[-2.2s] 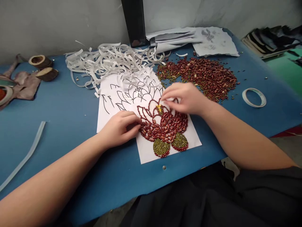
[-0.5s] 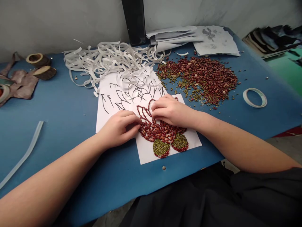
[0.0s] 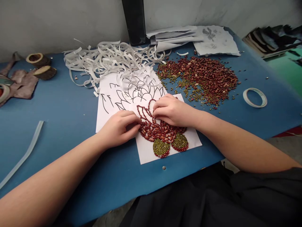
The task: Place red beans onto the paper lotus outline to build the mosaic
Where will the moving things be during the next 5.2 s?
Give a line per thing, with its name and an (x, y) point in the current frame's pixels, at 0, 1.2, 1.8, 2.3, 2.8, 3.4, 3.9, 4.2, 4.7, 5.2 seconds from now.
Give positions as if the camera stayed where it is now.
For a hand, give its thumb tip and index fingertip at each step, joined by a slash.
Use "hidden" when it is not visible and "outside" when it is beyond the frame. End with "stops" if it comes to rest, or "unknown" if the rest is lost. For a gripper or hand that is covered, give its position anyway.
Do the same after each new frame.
red bean: hidden hidden hidden (171, 78) (167, 93) (158, 117) (157, 122) stops
right hand: (155, 116)/(155, 118) (158, 107)/(157, 111) (170, 78)/(166, 80) (174, 76)/(170, 80) (168, 93)/(167, 93) (162, 114)/(160, 120) (159, 118)/(158, 126) (159, 118)/(158, 126) (161, 121)/(159, 127) (163, 126)/(170, 128)

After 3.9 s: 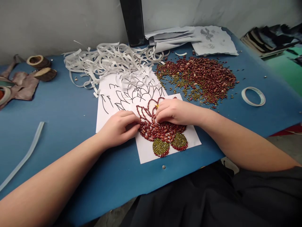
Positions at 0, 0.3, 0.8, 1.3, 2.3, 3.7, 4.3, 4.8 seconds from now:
red bean: hidden hidden hidden hidden (184, 74) (157, 117) (158, 116) (159, 118)
right hand: (158, 118)/(158, 125) (159, 117)/(158, 126) (160, 120)/(158, 126) (163, 125)/(169, 128) (185, 74)/(181, 76) (158, 115)/(159, 119) (162, 115)/(162, 120) (163, 119)/(163, 123)

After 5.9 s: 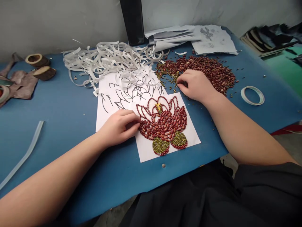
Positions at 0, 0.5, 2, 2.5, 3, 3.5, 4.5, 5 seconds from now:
red bean: (177, 83) (176, 86) (159, 119) (159, 120) hidden hidden hidden hidden
red bean: hidden hidden hidden hidden hidden (182, 74) (175, 79) (154, 120)
right hand: (179, 85)/(177, 86) (178, 87)/(176, 89) (162, 119)/(163, 122) (159, 121)/(166, 123) (187, 80)/(180, 79) (183, 76)/(180, 76) (176, 83)/(174, 82) (156, 121)/(156, 122)

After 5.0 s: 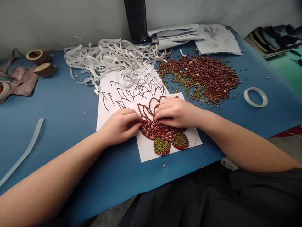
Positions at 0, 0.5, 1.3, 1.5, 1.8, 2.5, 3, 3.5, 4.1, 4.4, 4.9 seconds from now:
left hand: (140, 122)/(142, 124) (140, 122)/(142, 124) (140, 122)/(142, 124) (140, 122)/(142, 124) (140, 123)/(142, 125) (139, 123)/(142, 124) (139, 123)/(142, 124) (139, 123)/(142, 124) (137, 122)/(142, 123) (128, 111)/(131, 115) (130, 111)/(130, 116)
right hand: (158, 121)/(157, 122) (159, 120)/(158, 120) (159, 121)/(160, 123) (159, 122)/(161, 123) (162, 120)/(161, 121) (162, 122)/(163, 124) (162, 124)/(163, 126) (185, 91)/(179, 93) (191, 82)/(185, 81) (192, 80)/(187, 76) (183, 88)/(182, 70)

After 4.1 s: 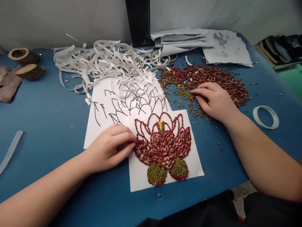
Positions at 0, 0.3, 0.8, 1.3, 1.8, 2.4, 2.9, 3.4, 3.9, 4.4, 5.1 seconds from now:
left hand: (130, 142)/(137, 145) (121, 131)/(123, 137) (124, 131)/(123, 136) (125, 131)/(124, 136) (127, 133)/(126, 137) (125, 132)/(125, 137) (125, 133)/(125, 139) stops
right hand: (196, 96)/(189, 93) (196, 95)/(192, 89) (186, 102)/(186, 81) (186, 92)/(186, 76) (191, 89)/(186, 77) (204, 86)/(198, 83) (202, 90)/(195, 88) (200, 91)/(194, 90) (205, 88)/(195, 87) (208, 87)/(200, 88) (203, 90)/(196, 91)

